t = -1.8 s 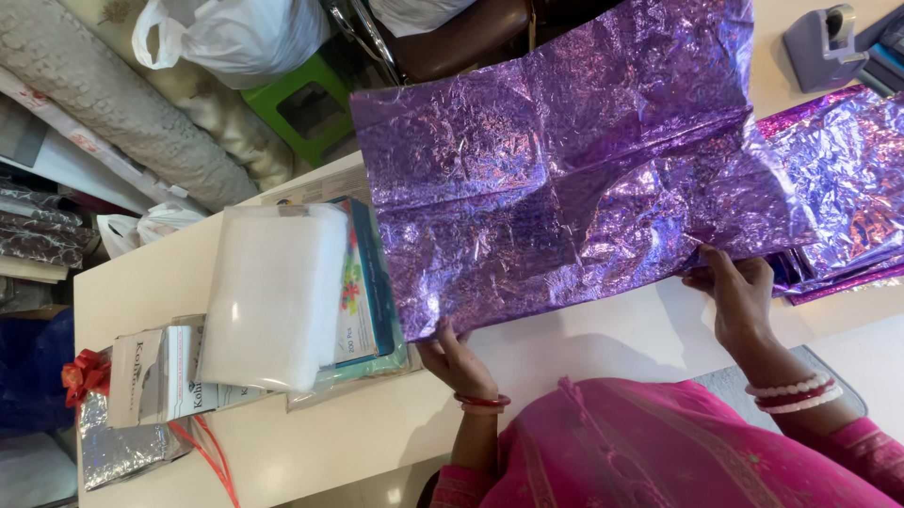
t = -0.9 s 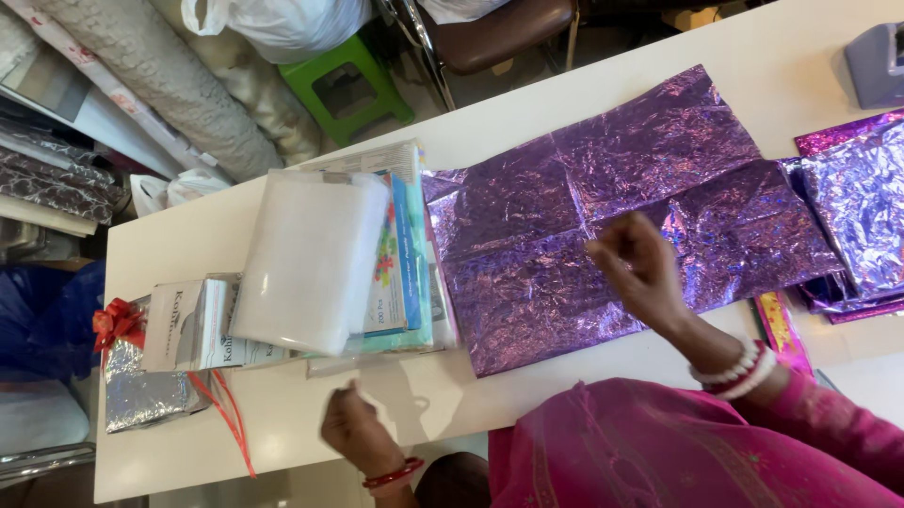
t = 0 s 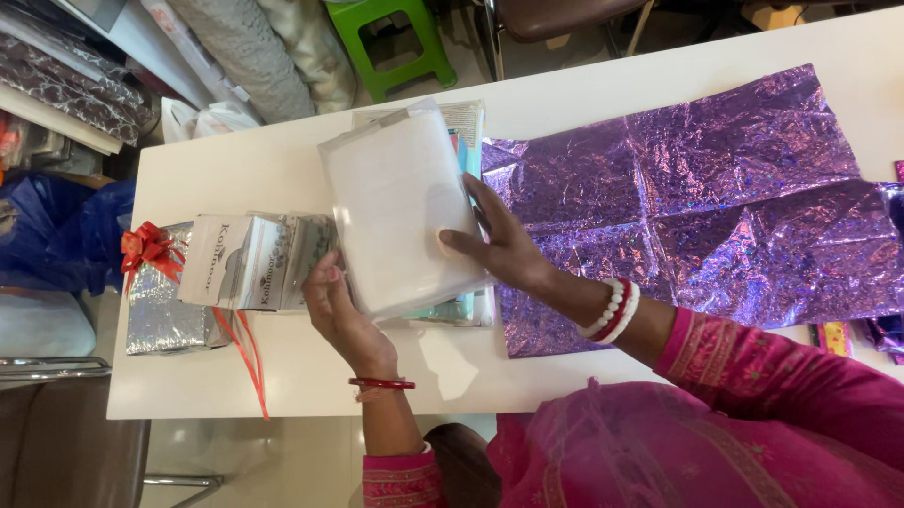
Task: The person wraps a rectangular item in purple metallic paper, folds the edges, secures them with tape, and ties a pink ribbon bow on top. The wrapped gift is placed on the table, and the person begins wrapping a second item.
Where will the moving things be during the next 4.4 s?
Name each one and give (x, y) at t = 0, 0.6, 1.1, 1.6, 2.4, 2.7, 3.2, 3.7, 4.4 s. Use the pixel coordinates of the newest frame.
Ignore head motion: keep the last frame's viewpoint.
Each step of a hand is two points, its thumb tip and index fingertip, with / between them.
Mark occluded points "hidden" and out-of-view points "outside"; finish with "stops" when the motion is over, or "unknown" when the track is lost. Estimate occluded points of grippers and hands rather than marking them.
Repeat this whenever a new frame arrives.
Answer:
purple metallic wrapping sheet: (678, 212) (678, 212) (678, 212) (678, 212) (678, 212) (706, 217) (711, 219) (718, 217) (724, 184)
white translucent plastic box: (403, 212) (505, 192) (643, 229) (630, 240) (643, 234) (639, 232) (643, 234) (644, 218) (676, 229)
left hand: (335, 274)/(336, 257) (465, 274)/(431, 218) (609, 282)/(578, 234) (591, 288)/(559, 251) (549, 348)/(530, 318) (547, 354)/(530, 317) (563, 306)/(534, 279) (617, 296)/(606, 244) (629, 323)/(616, 256)
right hand: (443, 232)/(469, 174) (585, 242)/(579, 177) (698, 276)/(697, 229) (679, 274)/(690, 234) (600, 334)/(585, 262) (603, 327)/(585, 257) (602, 329)/(584, 259) (628, 275)/(618, 239) (550, 150)/(558, 156)

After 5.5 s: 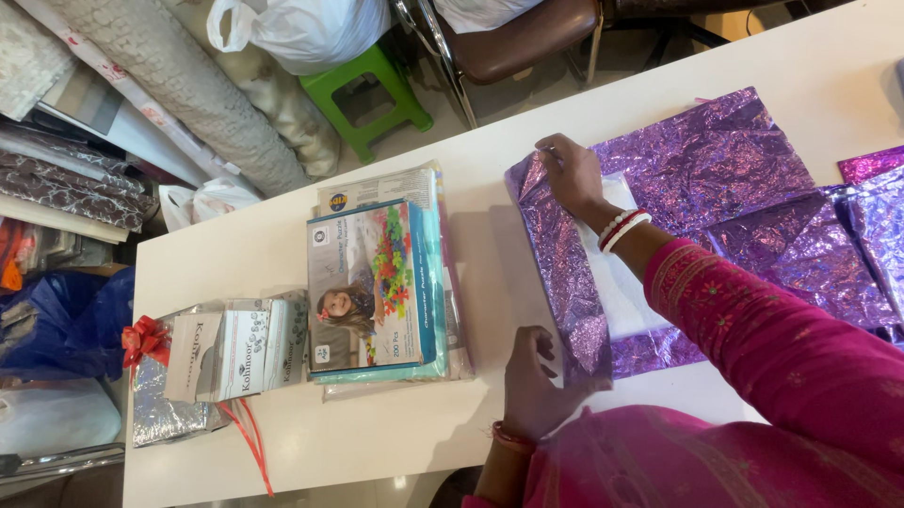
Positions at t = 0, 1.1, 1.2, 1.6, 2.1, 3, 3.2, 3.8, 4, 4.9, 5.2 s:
purple metallic wrapping sheet: (671, 205) (671, 212) (672, 210) (680, 227) (666, 243) (582, 261) (583, 262) (590, 267) (585, 256) (589, 263) (577, 273)
left hand: (602, 374)/(555, 341) (577, 314)/(562, 276) (588, 315)/(575, 276) (585, 313)/(571, 272) (585, 316)/(571, 275) (572, 318)/(565, 279) (544, 319)/(523, 276) (531, 267)/(506, 262) (553, 290)/(526, 263) (575, 340)/(574, 328) (573, 337)/(583, 317)
right hand: (543, 153)/(542, 146) (544, 146)/(542, 144) (543, 141)/(546, 152) (720, 230)/(770, 197) (758, 251)/(803, 209) (549, 309)/(539, 259) (541, 310)/(540, 255) (571, 339)/(540, 283) (636, 318)/(583, 281) (531, 322)/(522, 263) (584, 268)/(593, 212)

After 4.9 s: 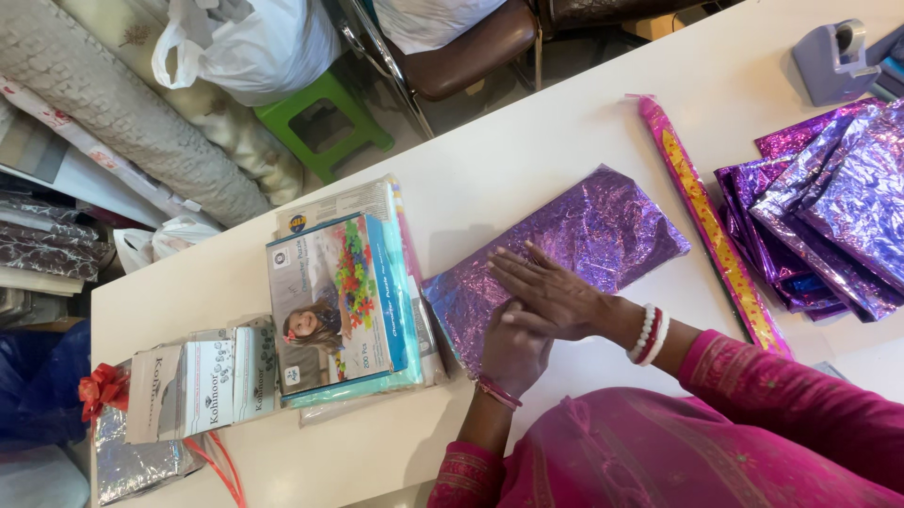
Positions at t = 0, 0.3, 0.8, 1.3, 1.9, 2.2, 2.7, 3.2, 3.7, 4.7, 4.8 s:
purple metallic wrapping sheet: (558, 254) (548, 266) (551, 251) (548, 249) (548, 241) (548, 238) (550, 239) (547, 241) (546, 238) (552, 243) (552, 244)
piece of clear tape: hidden hidden hidden hidden hidden hidden hidden (860, 76) (861, 76) (544, 293) (543, 296)
left hand: (554, 330)/(552, 319) (551, 328)/(558, 307) (528, 306)/(543, 290) (524, 307)/(543, 288) (533, 300)/(545, 285) (531, 299)/(541, 285) (529, 299)/(542, 283) (531, 300)/(541, 285) (529, 300)/(540, 284) (528, 317)/(528, 284) (532, 315)/(534, 281)
right hand: (509, 318)/(495, 262) (554, 260)/(557, 206) (579, 294)/(565, 259) (711, 268)/(707, 259) (881, 67)/(886, 62) (849, 45)/(852, 54) (856, 63)/(855, 58) (875, 75)/(870, 79) (845, 93)/(849, 91) (559, 299)/(555, 289) (555, 301)/(551, 290)

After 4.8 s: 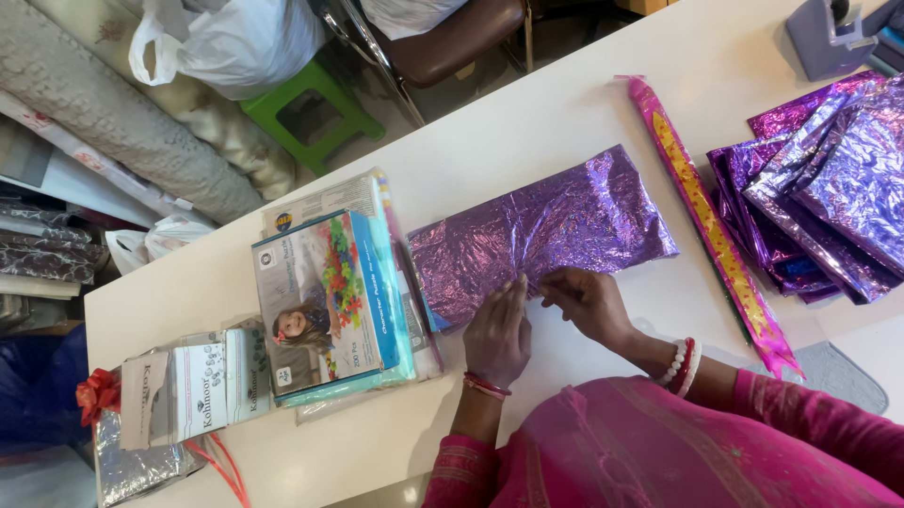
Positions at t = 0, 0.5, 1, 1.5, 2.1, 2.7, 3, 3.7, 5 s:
piece of clear tape: hidden hidden hidden hidden hidden (851, 35) (857, 42) (855, 45) (500, 300)
left hand: (522, 307)/(523, 272) (528, 319)/(532, 285) (526, 315)/(532, 288) (510, 320)/(515, 286) (494, 314)/(501, 290) (493, 312)/(500, 291) (493, 311)/(500, 291) (493, 312)/(499, 292) (493, 307)/(483, 283)
right hand: (546, 291)/(542, 281) (545, 298)/(556, 257) (547, 300)/(564, 255) (574, 299)/(594, 235) (838, 24)/(844, 24) (852, 1)/(835, 21) (856, 44)/(844, 48) (833, 60)/(832, 64) (510, 307)/(520, 284)

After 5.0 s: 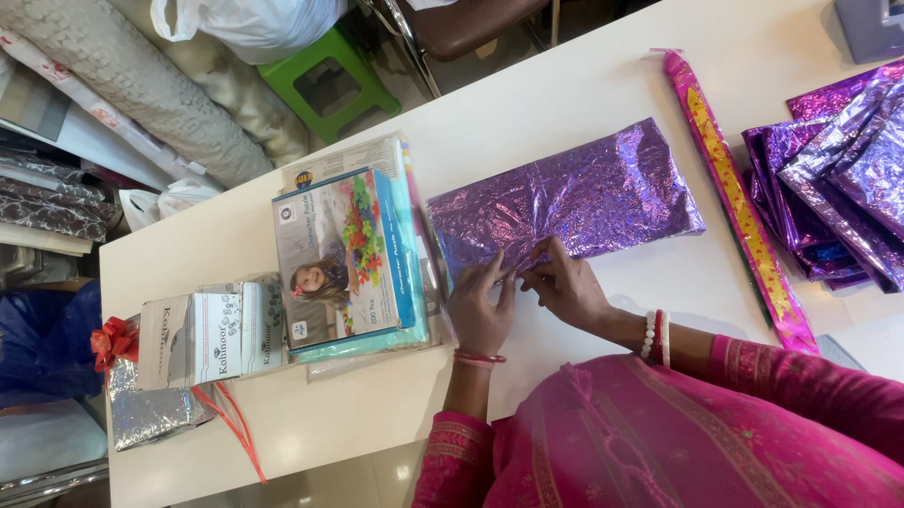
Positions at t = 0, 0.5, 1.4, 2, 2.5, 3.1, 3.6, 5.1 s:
purple metallic wrapping sheet: (565, 206) (564, 204) (555, 195) (554, 173) (555, 174) (556, 175) (557, 177) (560, 190)
piece of clear tape: hidden hidden hidden hidden (897, 12) (895, 21) (885, 28) (612, 233)
left hand: (510, 274)/(501, 248) (514, 264)/(509, 251) (563, 252)/(557, 220) (599, 220)/(593, 191) (607, 217)/(602, 191) (609, 218)/(603, 192) (607, 220)/(604, 192) (615, 226)/(605, 199)
right hand: (526, 276)/(538, 254) (527, 276)/(540, 252) (813, 94)/(825, 105) outside/(890, 9) outside (887, 26)/(888, 30) (867, 33)/(858, 39) (612, 244)/(645, 190)

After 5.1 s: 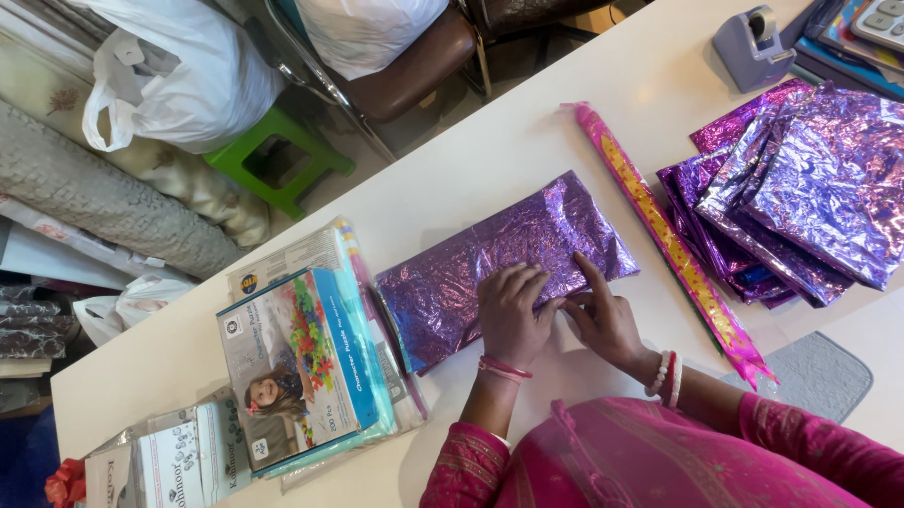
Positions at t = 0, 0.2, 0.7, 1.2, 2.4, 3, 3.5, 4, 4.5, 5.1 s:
purple metallic wrapping sheet: (504, 265) (502, 267) (490, 279) (509, 292) (533, 350) (538, 362) (526, 387) (532, 365) (531, 366) (533, 337)
left hand: (561, 298)/(546, 272) (560, 298)/(546, 274) (520, 374)/(514, 366) (466, 299)/(438, 297) (544, 425)/(436, 336) (523, 409)/(469, 335) (497, 393)/(491, 338) (494, 398)/(482, 333) (487, 371)/(484, 366) (481, 376)/(487, 378)
right hand: (565, 308)/(585, 253) (565, 307)/(587, 250) (524, 267)/(526, 229) (502, 287)/(522, 241) (618, 366)/(599, 252) (483, 300)/(493, 291) (499, 433)/(461, 387) (494, 407)/(482, 386) (492, 376)/(503, 357) (581, 341)/(604, 303)

